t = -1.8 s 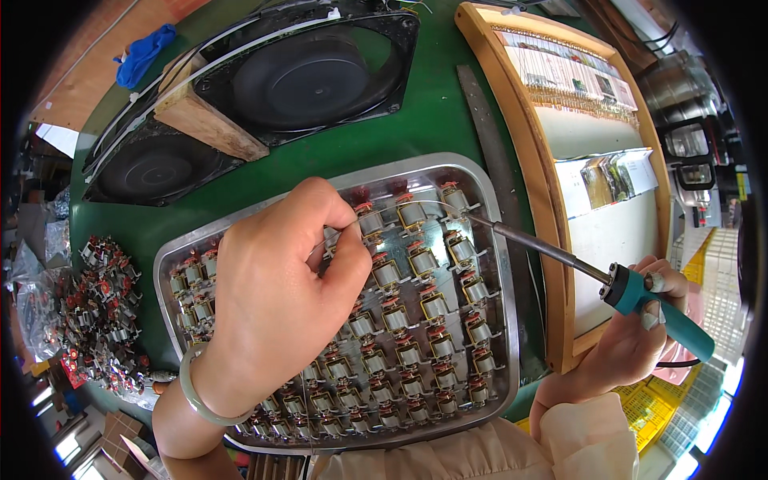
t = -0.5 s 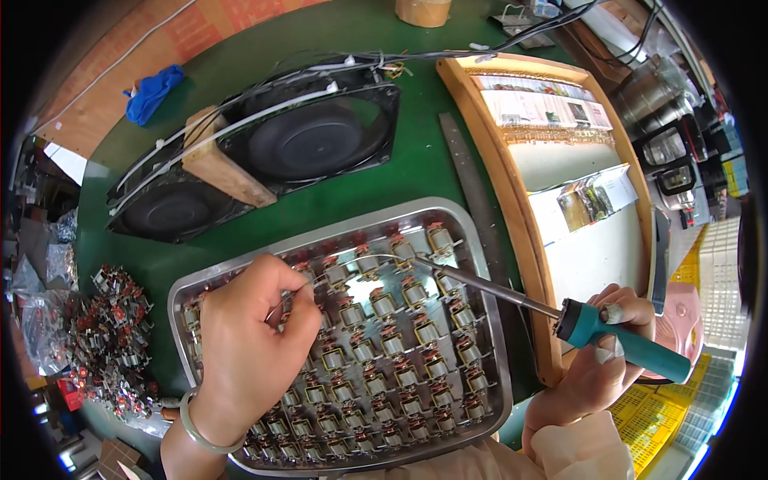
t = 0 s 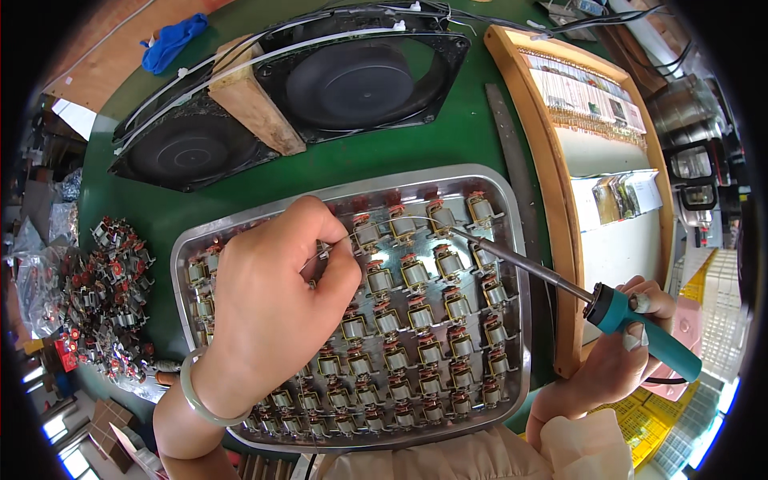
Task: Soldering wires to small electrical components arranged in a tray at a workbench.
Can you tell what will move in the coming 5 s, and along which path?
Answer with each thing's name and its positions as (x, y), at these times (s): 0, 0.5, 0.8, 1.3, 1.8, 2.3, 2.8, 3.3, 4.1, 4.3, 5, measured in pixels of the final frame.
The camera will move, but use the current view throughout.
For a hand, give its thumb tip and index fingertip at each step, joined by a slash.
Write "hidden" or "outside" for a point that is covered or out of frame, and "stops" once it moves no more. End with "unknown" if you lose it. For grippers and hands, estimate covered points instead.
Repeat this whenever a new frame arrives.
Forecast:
teal-handled soldering iron: (601, 305) (602, 304) (595, 304) (609, 306) (570, 314) (578, 316) (570, 312) (580, 317) (546, 320) (544, 317) (550, 321)
thin silver solder wire: (374, 223) (380, 226) (367, 226) (359, 225) (330, 240) (335, 239) (338, 242) (308, 244) (296, 250) stops
left hand: (338, 255)/(327, 253) (344, 256)/(334, 254) (336, 258)/(326, 256) (321, 258)/(310, 259) (290, 268)/(283, 271) (296, 270)/(288, 268) (301, 272)/(292, 271) (274, 274)/(263, 279) (264, 279)/(254, 281) stops
right hand: (630, 328)/(632, 299) (632, 326)/(631, 299) (629, 331)/(632, 300) (636, 333)/(639, 305) (603, 354)/(613, 314) (611, 346)/(614, 309) (605, 346)/(611, 307) (616, 351)/(621, 311) (580, 352)/(591, 310) (576, 348)/(589, 308) (584, 352)/(594, 311)

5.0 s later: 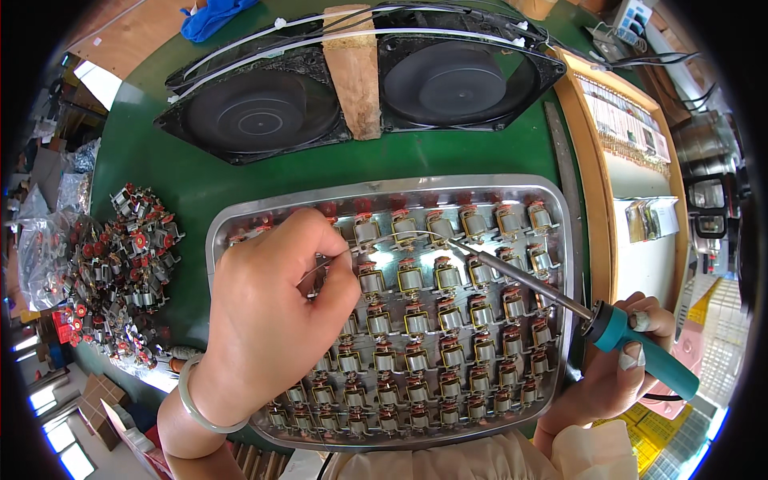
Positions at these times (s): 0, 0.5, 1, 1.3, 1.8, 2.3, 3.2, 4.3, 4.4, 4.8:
teal-handled soldering iron: (600, 323) (599, 323) (602, 322) (601, 327) (602, 324) (604, 332) (574, 325) (577, 328) (575, 327) (587, 332)
thin silver solder wire: (374, 240) (374, 241) (364, 242) (379, 240) (373, 238) (344, 241) (342, 246) (307, 245) stops
left hand: (336, 268)/(325, 266) (335, 268)/(326, 266) (324, 270)/(315, 268) (340, 267)/(329, 265) (333, 268)/(322, 266) (306, 269)/(296, 270) (307, 273)/(295, 271) (271, 270)/(260, 275) stops
right hand: (629, 349)/(633, 316) (629, 350)/(633, 316) (631, 349)/(635, 318) (628, 349)/(634, 318) (629, 346)/(633, 317) (631, 364)/(638, 329) (602, 359)/(613, 319) (608, 361)/(617, 322) (607, 363)/(616, 324) (616, 365)/(625, 326)

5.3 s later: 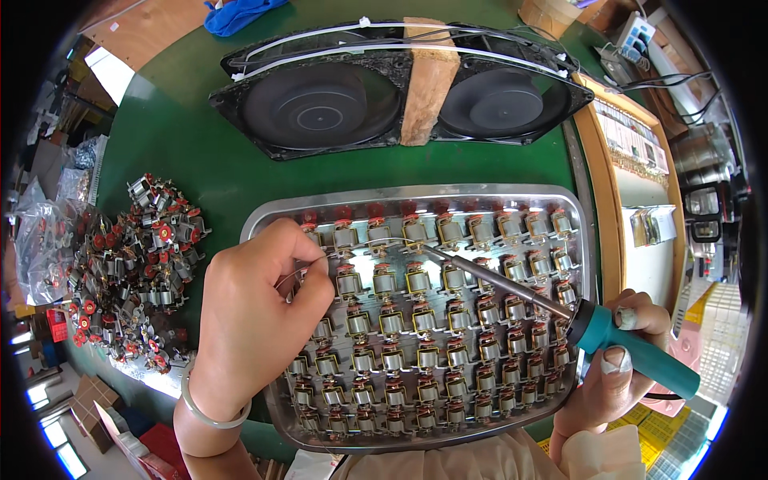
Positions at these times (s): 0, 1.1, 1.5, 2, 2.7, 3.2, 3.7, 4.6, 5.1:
teal-handled soldering iron: (582, 323) (574, 318) (590, 321) (556, 333) (550, 328) (561, 331) (548, 329) stops
thin silver solder wire: (352, 246) (353, 250) (337, 246) (312, 254) (320, 256) (304, 251) (318, 258) stops
left hand: (312, 272)/(303, 272) (320, 275)/(311, 273) (299, 273)/(292, 274) (280, 281)/(270, 283) (290, 281)/(280, 279) (273, 282)/(261, 280) (292, 282)/(282, 278) unknown
right hand: (604, 360)/(622, 316) (602, 351)/(614, 314) (612, 354)/(622, 316) (567, 384)/(603, 330) (567, 372)/(599, 321) (577, 378)/(607, 325) (572, 372)/(592, 321) (568, 372)/(592, 321) (575, 370)/(593, 322)

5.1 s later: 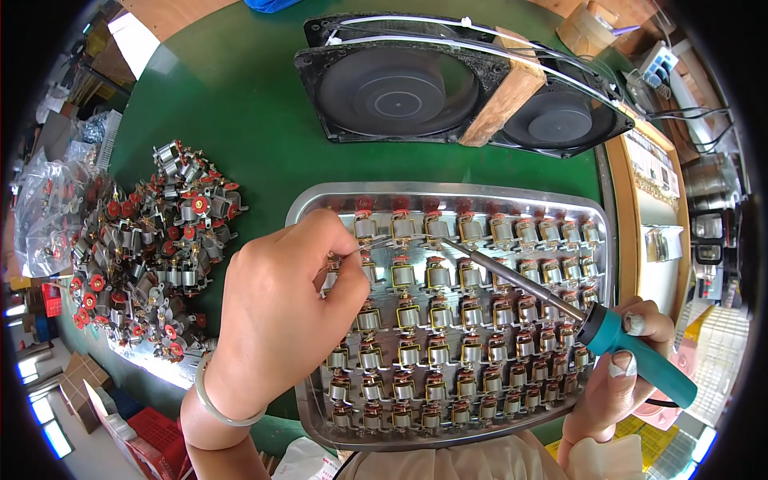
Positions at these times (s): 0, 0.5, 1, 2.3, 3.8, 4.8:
teal-handled soldering iron: (593, 325) (597, 334) (572, 319) (568, 320) (528, 337) (495, 347)
thin silver solder wire: (380, 241) (339, 241) (347, 243) (345, 248) (306, 253) (268, 257)
left hand: (346, 266)/(334, 263) (298, 268)/(288, 268) (313, 267)/(305, 260) (313, 267)/(304, 265) (279, 272)/(271, 270) (241, 276)/(236, 277)
right hand: (618, 359)/(625, 321) (625, 374)/(634, 325) (599, 364)/(611, 314) (593, 363)/(609, 316) (532, 388)/(579, 343) (495, 404)/(541, 359)

